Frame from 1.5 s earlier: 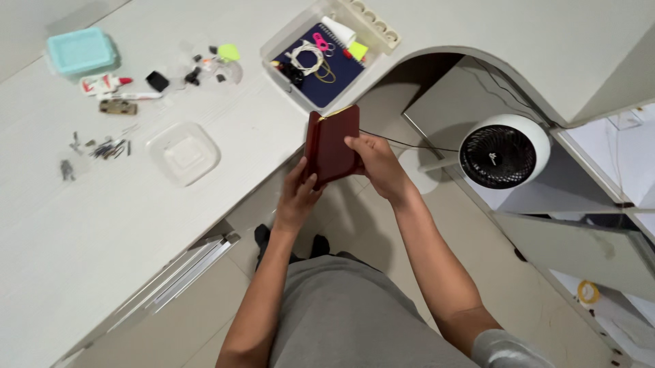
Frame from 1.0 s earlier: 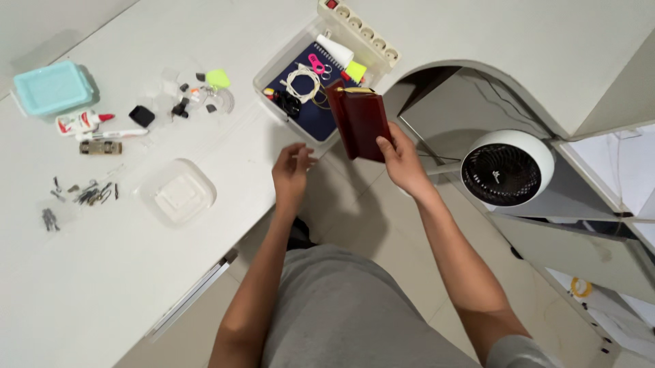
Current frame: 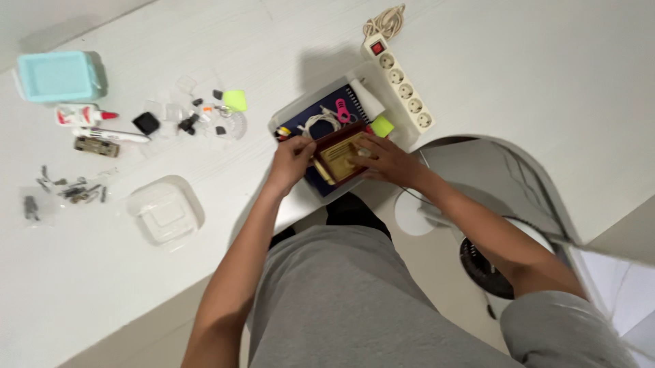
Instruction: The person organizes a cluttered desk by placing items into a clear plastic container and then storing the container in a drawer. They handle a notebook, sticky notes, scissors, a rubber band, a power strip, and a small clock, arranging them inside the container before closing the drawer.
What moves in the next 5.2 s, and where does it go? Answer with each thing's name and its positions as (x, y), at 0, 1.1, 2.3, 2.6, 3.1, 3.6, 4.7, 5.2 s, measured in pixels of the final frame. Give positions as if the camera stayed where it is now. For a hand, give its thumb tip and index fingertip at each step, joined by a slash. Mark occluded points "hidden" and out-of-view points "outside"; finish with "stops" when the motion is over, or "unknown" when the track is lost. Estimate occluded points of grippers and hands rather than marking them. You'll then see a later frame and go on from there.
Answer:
dark red wooden plaque with gold clock: (343, 157) (324, 177) (330, 180) stops
cream power strip with coiled cord: (400, 83) (380, 76) (355, 124) (327, 150) (333, 154) (331, 152) (332, 180) (274, 242)
large clear plastic bin: (336, 133) (336, 133) (336, 133) (336, 133) (336, 133) (336, 133) (327, 156) (290, 188)
left hand: (313, 144)/(317, 148) (311, 168)/(314, 150) (277, 117)/(266, 99) (258, 139)/(244, 125) (279, 144)/(258, 129) (274, 136)/(251, 123) (291, 180)/(272, 194) (247, 230)/(236, 240)
right hand: (365, 175)/(350, 154) (392, 87)/(391, 74) (371, 145)/(367, 103) (338, 167)/(324, 131) (338, 169)/(319, 141) (334, 172)/(321, 136) (384, 138)/(395, 142) (338, 162)/(350, 164)

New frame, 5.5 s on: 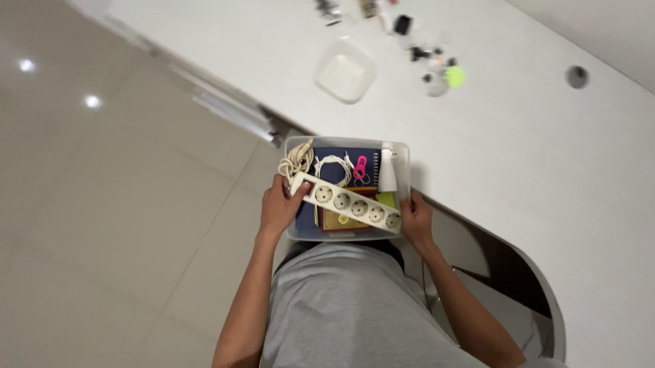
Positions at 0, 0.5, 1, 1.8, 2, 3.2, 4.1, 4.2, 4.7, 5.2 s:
cream power strip with coiled cord: (346, 202) (211, 157) (166, 69) outside stops
large clear plastic bin: (346, 189) (231, 148) (198, 72) (214, 67) (238, 86) stops
white desk drawer: (233, 114) (233, 114) (233, 114) (233, 114) (233, 114) (220, 157) (218, 165) (218, 166) (222, 162) (224, 160)
left hand: (308, 184)/(290, 187) (175, 149)/(162, 162) (132, 47)/(129, 61) (108, 59)/(101, 41) (130, 119)/(136, 110) (154, 199)/(160, 198) (178, 206)/(183, 189) stops
right hand: (403, 199)/(405, 205) (292, 145)/(298, 153) (252, 82)/(258, 91) (251, 100)/(248, 110) (252, 158)/(252, 160) (241, 169)/(237, 168) (226, 218)/(248, 228) (226, 222)/(252, 226) (225, 227)/(240, 215) (225, 227)/(239, 216)

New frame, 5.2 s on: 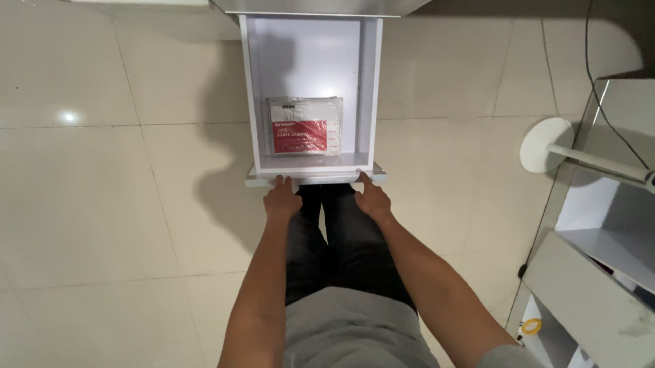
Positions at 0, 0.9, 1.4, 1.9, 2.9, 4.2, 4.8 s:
large clear plastic bin: outside outside outside outside (317, 132) (328, 71) (331, 71)
white desk drawer: (314, 110) (260, 85) stops
left hand: (295, 199)/(287, 178) (133, 11)/(148, 23) outside outside (239, 171)/(237, 143) (269, 98)/(265, 87) (286, 160)/(281, 141)
right hand: (358, 194)/(364, 172) outside/(389, 3) outside outside (386, 172)/(392, 154) (345, 126)/(351, 128) (340, 114)/(360, 114)

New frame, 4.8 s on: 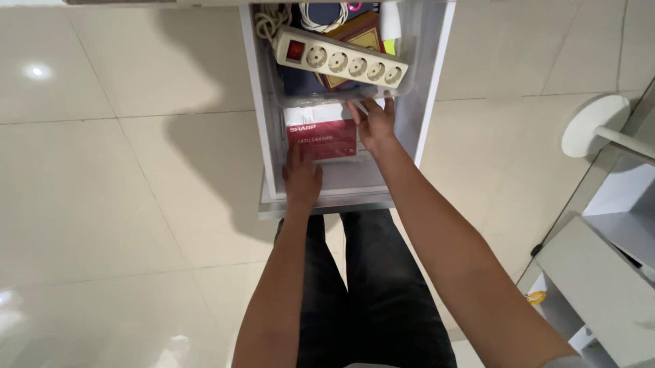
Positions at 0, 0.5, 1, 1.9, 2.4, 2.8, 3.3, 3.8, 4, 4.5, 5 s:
large clear plastic bin: (343, 53) (354, 52) (323, 40) (323, 40) hidden hidden hidden hidden hidden hidden hidden
white desk drawer: (343, 128) (343, 128) (330, 122) (183, 131) (124, 117) hidden hidden hidden hidden outside outside
left hand: (319, 169)/(309, 149) (315, 177)/(316, 158) (296, 209)/(295, 202) (163, 190)/(191, 189) (102, 145)/(141, 142) (45, 104)/(107, 101) (19, 18)/(63, 1) (40, 44)/(85, 50) (30, 42)/(73, 46) outside outside
right hand: (365, 102)/(386, 92) (373, 103)/(359, 98) (369, 170)/(359, 163) (249, 183)/(253, 181) (206, 122)/(216, 131) (184, 67)/(171, 73) (203, 17)/(184, 14) outside/(144, 5) (134, 17)/(154, 30) (378, 122)/(364, 114) (445, 23)/(431, 12)

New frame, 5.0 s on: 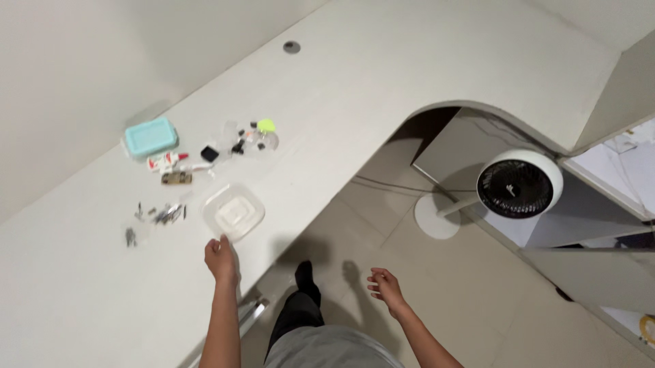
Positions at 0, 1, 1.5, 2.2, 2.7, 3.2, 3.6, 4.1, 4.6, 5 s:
white desk drawer: (249, 315) (249, 315) (249, 315) (249, 315) (249, 315) (249, 315) (249, 315) (249, 315) (249, 315) outside
white multicolor pen: (190, 168) (190, 168) (181, 131) (198, 165) (196, 162) (243, 201) (317, 277) (369, 353) (379, 358) (391, 367)
small clear square tub: (234, 212) (288, 188) (301, 181) stops
left hand: (222, 235)/(215, 238) (224, 205)/(227, 207) (206, 196)/(211, 197) (170, 155)/(170, 151) (179, 154)/(180, 149) (224, 195)/(226, 180) (304, 277)/(308, 268) outside outside outside
right hand: (376, 272)/(370, 269) (228, 181)/(222, 165) (199, 131)/(193, 125) (218, 166)/(208, 163) (205, 178)/(201, 172) (248, 208)/(239, 196) (321, 285)/(309, 270) (366, 360)/(358, 345) (375, 363)/(369, 349) outside/(379, 358)

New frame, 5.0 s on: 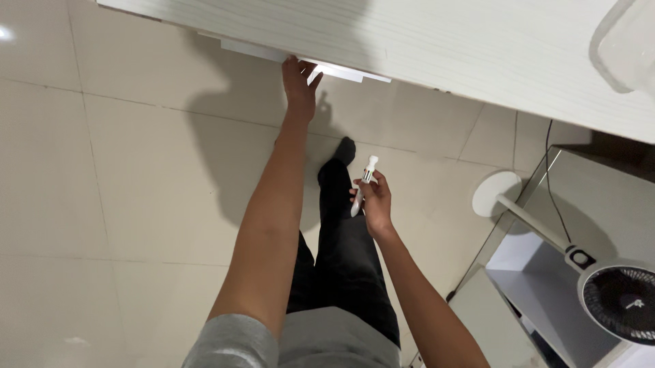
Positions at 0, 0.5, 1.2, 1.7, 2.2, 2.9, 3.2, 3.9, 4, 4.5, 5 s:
white desk drawer: (292, 60) (300, 111) (315, 140) (312, 144) (310, 150) (333, 139) hidden hidden hidden outside outside
white multicolor pen: (363, 185) (358, 181) (332, 138) (320, 110) (330, 114) hidden hidden hidden hidden hidden hidden
left hand: (291, 55)/(297, 52) (302, 139)/(305, 142) (307, 195)/(306, 192) (294, 197)/(290, 198) (289, 192)/(285, 196) (287, 140)/(304, 140) (280, 96)/(308, 89) (282, 69)/(310, 62) (295, 87)/(317, 85) (369, 107)/(372, 84) (533, 17)/outside
right hand: (362, 181)/(367, 169) (354, 180)/(359, 166) (341, 151)/(339, 136) (339, 122)/(327, 105) (343, 178)/(352, 160) (393, 174)/(371, 163) (407, 147)/(385, 128) (401, 117)/(375, 99) (400, 132)/(378, 123) (476, 156)/(475, 148) (624, 114)/(634, 100)

